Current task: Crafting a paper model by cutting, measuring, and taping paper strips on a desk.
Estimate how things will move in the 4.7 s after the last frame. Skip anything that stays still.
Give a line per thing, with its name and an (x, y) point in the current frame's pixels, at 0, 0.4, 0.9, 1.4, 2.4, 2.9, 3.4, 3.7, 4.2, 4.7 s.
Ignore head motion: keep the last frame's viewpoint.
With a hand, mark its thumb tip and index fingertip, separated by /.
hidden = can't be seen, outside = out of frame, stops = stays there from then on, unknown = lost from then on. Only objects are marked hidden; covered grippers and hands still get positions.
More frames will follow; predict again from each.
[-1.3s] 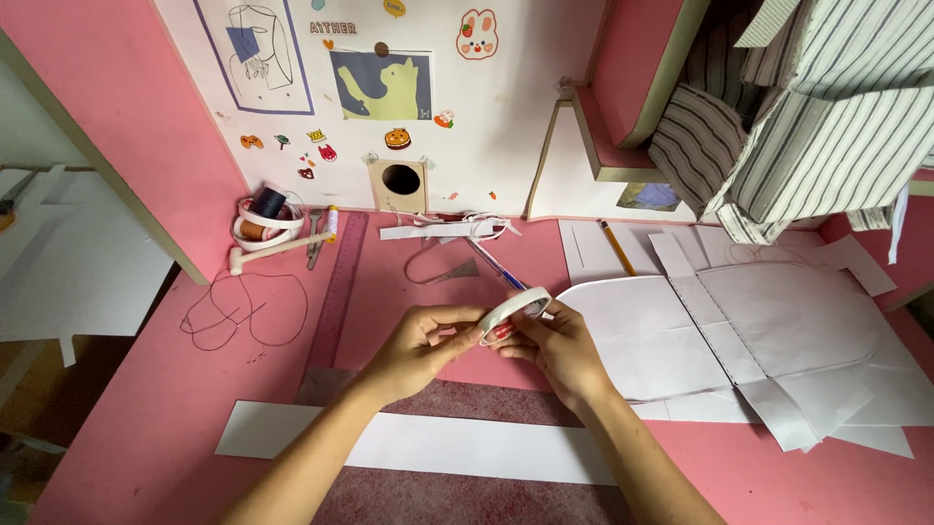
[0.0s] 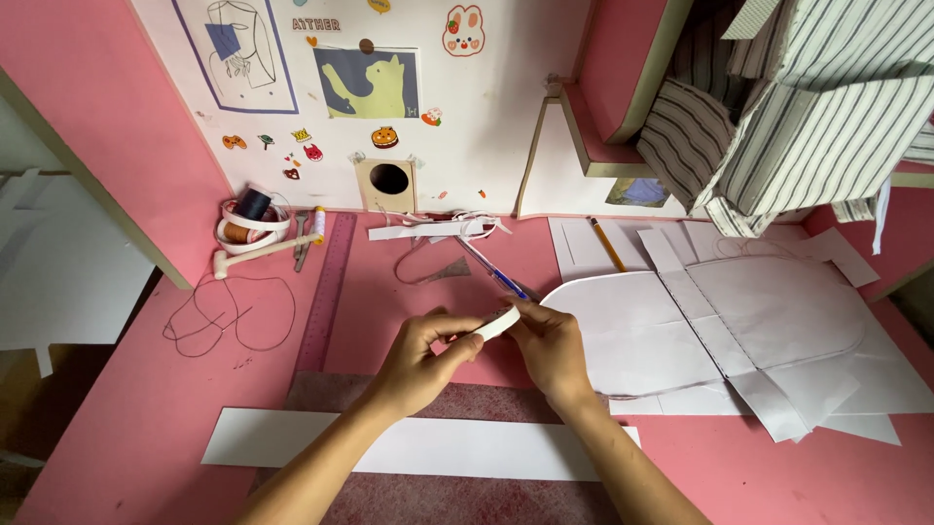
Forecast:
white tape roll: (496, 324) (509, 329) (515, 343) (489, 342) (507, 317) (501, 321) (469, 288) (475, 291) (470, 286) (463, 277)
orange-handled scissors: hidden hidden hidden hidden hidden hidden hidden (584, 333) (572, 324) (515, 351)
rounded white paper pattern piece with dark red underside: (630, 334) (630, 334) (630, 334) (630, 334) (630, 334) (630, 334) (625, 334) (658, 331) (660, 331) (638, 330)
left hand: (484, 343)/(495, 333) (488, 350)/(499, 341) (486, 361)/(492, 365) (480, 353)/(486, 358) (489, 350)/(486, 360) (481, 355)/(484, 354) (440, 300)/(451, 289) (446, 304)/(454, 285) (444, 310)/(460, 291) (440, 305)/(453, 285)
right hand: (506, 317)/(497, 299) (504, 320)/(499, 309) (492, 326)/(499, 319) (515, 327)/(499, 311) (503, 323)/(503, 310) (530, 312)/(512, 288) (528, 365)/(565, 292) (625, 310)/(610, 274) (565, 342)/(578, 320) (515, 360)/(523, 350)

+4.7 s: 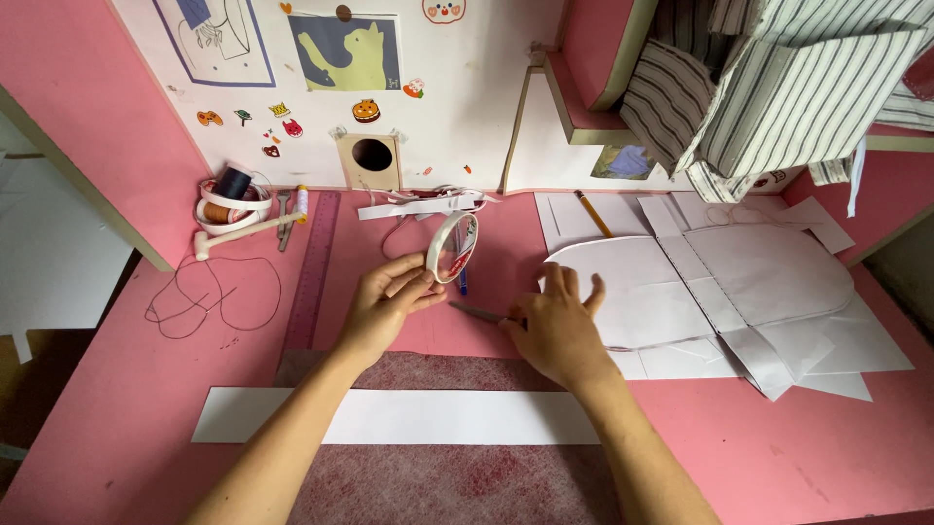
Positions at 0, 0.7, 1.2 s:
white tape roll: (452, 248) (471, 270) (480, 270)
orange-handled scissors: (506, 321) (469, 334) (469, 334)
left hand: (431, 276)/(442, 256) (443, 291)/(457, 259) (448, 281)/(452, 270)
right hand: (506, 329)/(514, 320) (467, 314)/(472, 305) (463, 311)/(470, 303)

